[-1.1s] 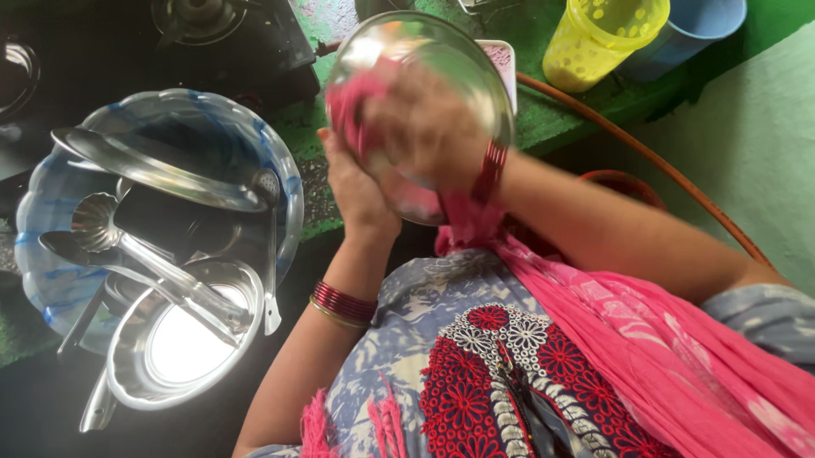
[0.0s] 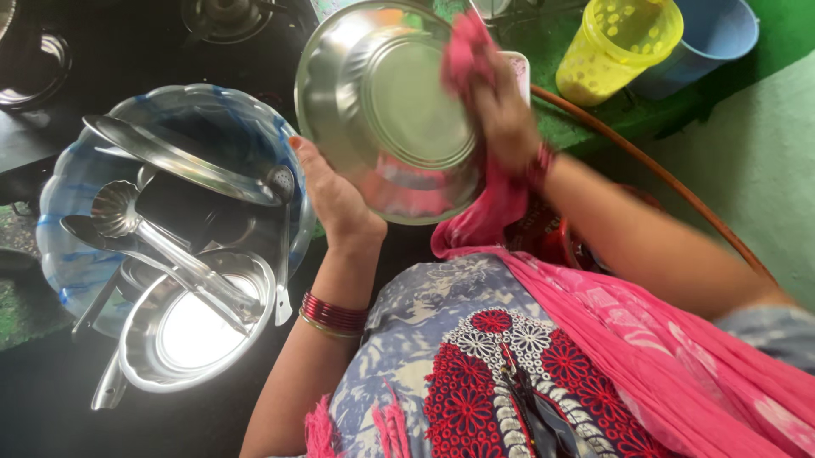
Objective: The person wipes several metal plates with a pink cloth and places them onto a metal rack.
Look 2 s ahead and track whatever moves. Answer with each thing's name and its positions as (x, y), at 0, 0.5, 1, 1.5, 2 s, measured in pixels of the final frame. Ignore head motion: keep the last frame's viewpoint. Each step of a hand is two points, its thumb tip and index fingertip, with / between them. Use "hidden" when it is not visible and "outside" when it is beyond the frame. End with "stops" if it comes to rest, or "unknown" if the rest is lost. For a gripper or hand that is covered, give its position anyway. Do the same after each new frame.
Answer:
steel plate: (395, 112) (439, 115) (460, 123) (449, 124) (449, 173)
pink cloth: (469, 61) (434, 54) (527, 15) (511, 16) (424, 92)
left hand: (299, 141)/(327, 111) (390, 133)/(416, 151) (403, 141)/(415, 162) (407, 135)/(406, 138) (434, 158)/(430, 147)
right hand: (473, 88)/(474, 50) (436, 103)/(424, 62) (509, 19)/outside (479, 53)/(477, 51) (446, 124)/(429, 100)

